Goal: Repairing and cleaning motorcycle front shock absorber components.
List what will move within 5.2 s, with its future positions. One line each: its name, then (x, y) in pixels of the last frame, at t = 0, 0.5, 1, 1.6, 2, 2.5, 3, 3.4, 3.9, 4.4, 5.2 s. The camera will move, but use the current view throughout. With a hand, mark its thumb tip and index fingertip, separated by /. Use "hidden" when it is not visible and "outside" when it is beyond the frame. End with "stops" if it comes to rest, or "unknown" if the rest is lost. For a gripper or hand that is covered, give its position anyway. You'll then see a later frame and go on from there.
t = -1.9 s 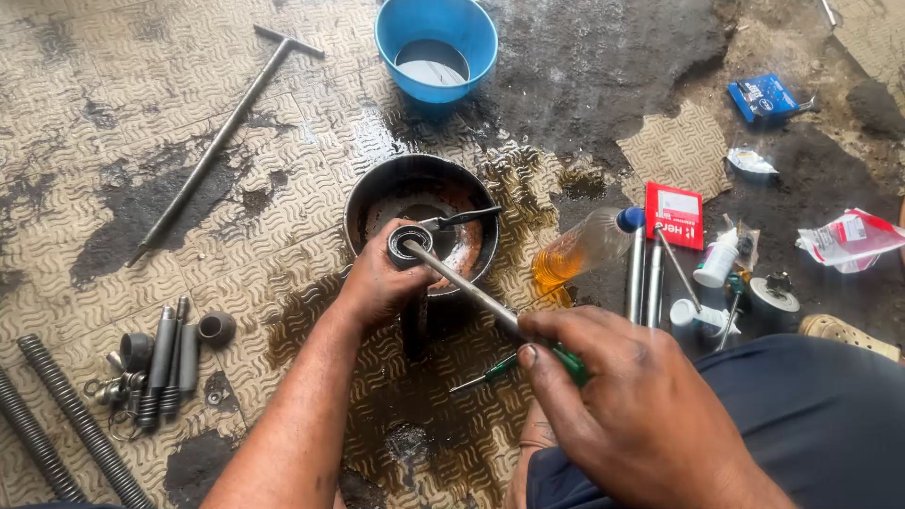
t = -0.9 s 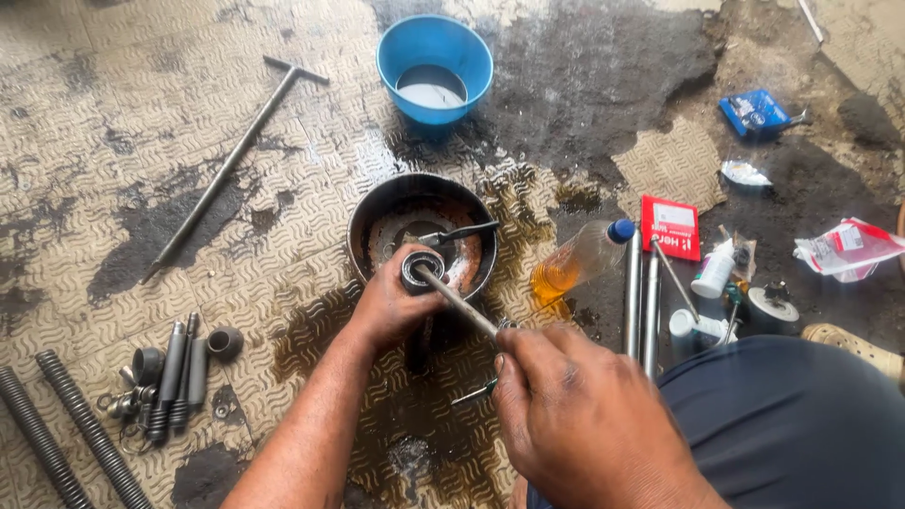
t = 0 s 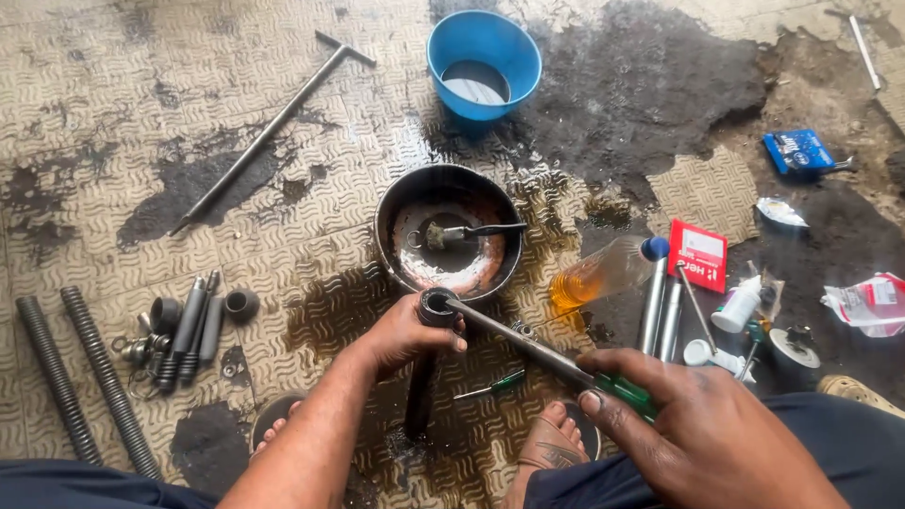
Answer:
large green-handled screwdriver: (554, 359) (545, 351) (559, 360) (506, 358) (525, 365) (519, 374) (511, 378) (506, 380) (506, 380) (478, 383) (537, 381)
black fork outer tube: (424, 365) (445, 371) (441, 370) (444, 367) (438, 377) (436, 381) (436, 383) (434, 380) (436, 379) (440, 376) (423, 384)
left hand: (459, 347)/(461, 319) (477, 346)/(466, 307) (452, 348)/(473, 310) (442, 329)/(469, 300) (435, 278)/(479, 318) (447, 285)/(478, 329) (450, 287)/(480, 332) (448, 286)/(478, 331) (448, 283)/(479, 331) (434, 276)/(470, 315) (420, 277)/(445, 331)
right hand: (591, 403)/(591, 372) (582, 380)/(588, 373) (600, 377)/(589, 373) (528, 423)/(527, 384) (547, 417)/(548, 394) (543, 421)/(549, 408) (534, 430)/(540, 406) (535, 429)/(528, 398) (535, 426)/(530, 397) (503, 474)/(488, 415) (561, 422)/(556, 379)

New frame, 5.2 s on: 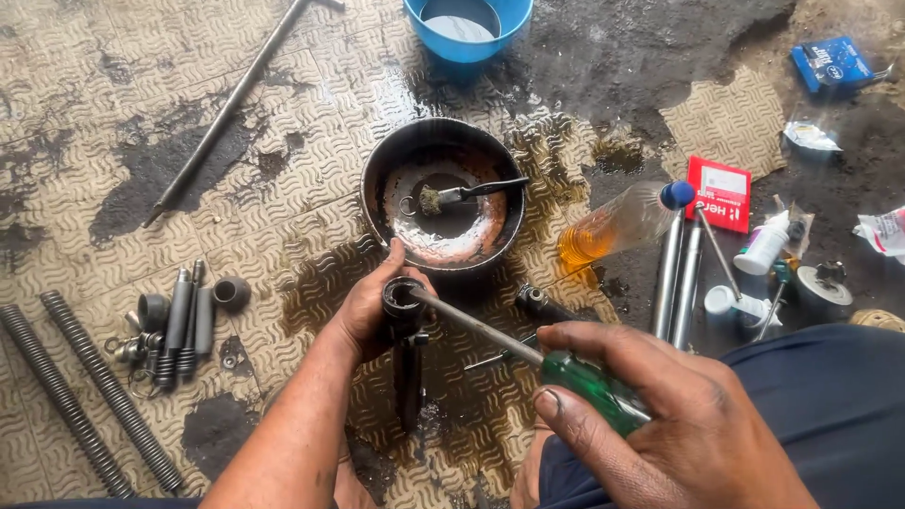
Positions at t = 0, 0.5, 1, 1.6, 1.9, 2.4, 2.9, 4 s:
large green-handled screwdriver: (526, 353) (488, 357) (490, 352) (482, 371) (475, 368) (479, 372) (493, 366) (465, 350)
left hand: (394, 239)/(427, 295) (395, 236)/(418, 297) (421, 255)/(429, 304) (414, 255)/(430, 301) (398, 256)/(434, 304) (405, 274)/(430, 307) (410, 280)/(436, 311) (404, 283)/(422, 307)
right hand: (554, 399)/(547, 348) (499, 400)/(506, 355) (513, 387)/(511, 351) (506, 412)/(503, 372) (503, 414)/(501, 377) (510, 416)/(512, 376) (553, 430)/(534, 373) (511, 400)/(500, 361)

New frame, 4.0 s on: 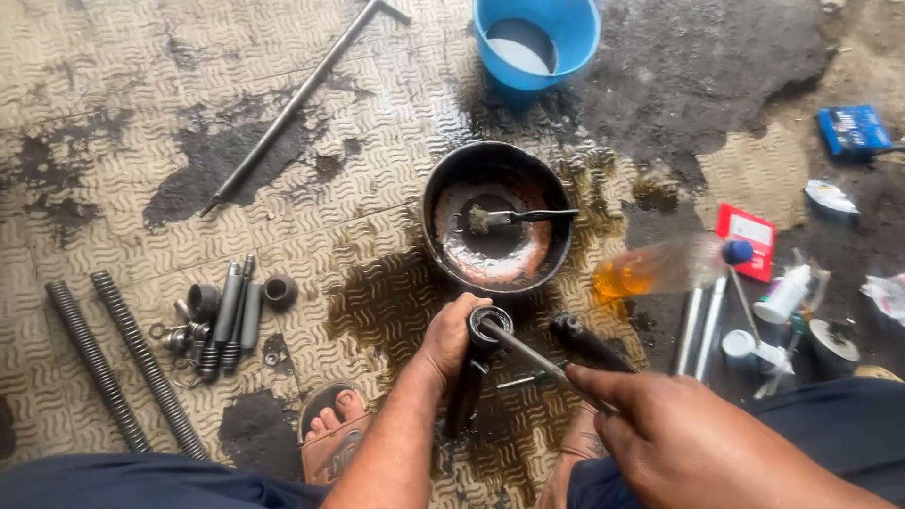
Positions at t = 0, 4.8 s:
black fork outer tube: (471, 372) (433, 349)
left hand: (479, 292)/(495, 319) (499, 437)/(486, 412)

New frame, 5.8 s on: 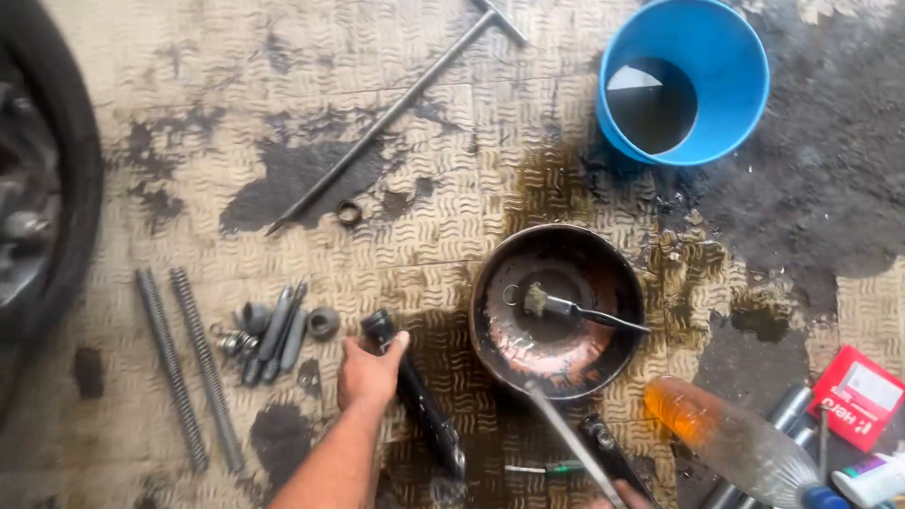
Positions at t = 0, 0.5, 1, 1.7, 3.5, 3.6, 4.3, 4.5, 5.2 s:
large green-handled screwdriver: (583, 455) (645, 401) outside outside hidden hidden outside outside outside
black fork outer tube: (414, 394) (453, 370) (500, 419) (483, 253) (470, 255) stops
black fork outer tube: (617, 464) (617, 464) (617, 464) (617, 464) (633, 472) (609, 458) (503, 447) (508, 454) (506, 442)
left hand: (409, 339)/(348, 336) (475, 352)/(444, 325) (535, 402)/(512, 361) (533, 201)/(486, 133) outside/(647, 482) outside/(627, 462) (562, 483)/(555, 393) (568, 491)/(562, 397) (558, 468)/(561, 424)
right hand: outside/(769, 483) (714, 453)/(698, 425) outside outside unknown

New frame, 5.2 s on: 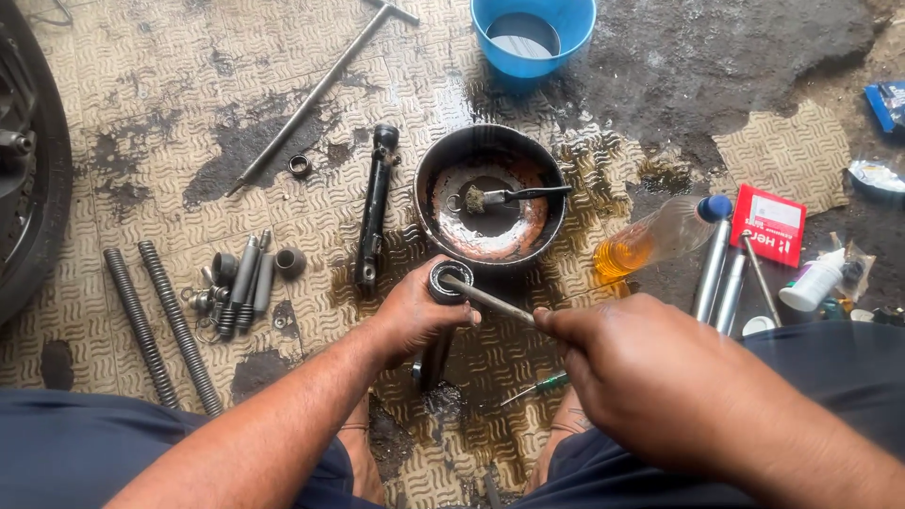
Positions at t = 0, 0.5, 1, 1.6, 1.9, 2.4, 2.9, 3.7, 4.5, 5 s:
large green-handled screwdriver: (520, 314) (576, 319) (557, 340) (549, 339) (543, 334) (575, 299) (572, 341) (554, 332) (556, 348) (560, 357)
black fork outer tube: (438, 329) (476, 341) (474, 343) (482, 339) (487, 340) (483, 343) (489, 341) (489, 335) (477, 340) (468, 345)
left hand: (478, 319)/(473, 286) (486, 340)/(489, 312) (476, 347)/(490, 318) (468, 345)/(489, 318) (469, 344)/(490, 319) (489, 346)/(506, 321) (501, 346)/(502, 318) (511, 334)/(505, 306) (514, 339)/(509, 305) (510, 349)/(506, 316)
right hand: (561, 351)/(551, 342) (617, 356)/(599, 331) (597, 371)/(592, 360) (586, 372)/(573, 351) (588, 373)/(564, 351) (596, 349)/(583, 314) (621, 372)/(597, 356) (578, 380)/(575, 361) (587, 393)/(575, 365) (591, 392)/(575, 366)

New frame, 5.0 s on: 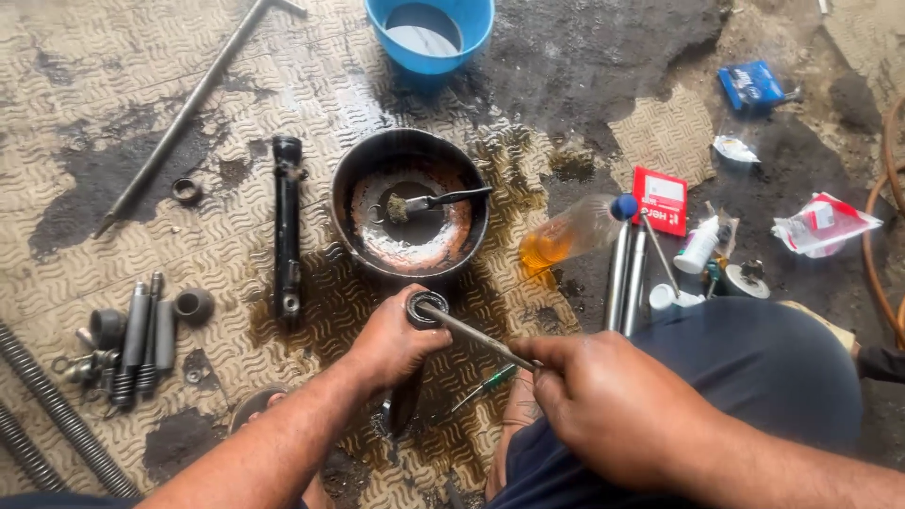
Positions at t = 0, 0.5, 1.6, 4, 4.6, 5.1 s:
large green-handled screwdriver: (503, 351) (478, 355) (421, 331) hidden hidden hidden
black fork outer tube: (410, 363) (413, 339) (389, 333) (461, 451) (461, 451) (377, 365)
left hand: (450, 340)/(440, 305) (445, 342)/(431, 325) (393, 350)/(359, 330) (447, 444)/(428, 417) (393, 340)/(341, 326) (385, 351)/(358, 343)
right hand: (539, 383)/(518, 354) (526, 406)/(507, 358) (474, 379)/(453, 336) unknown

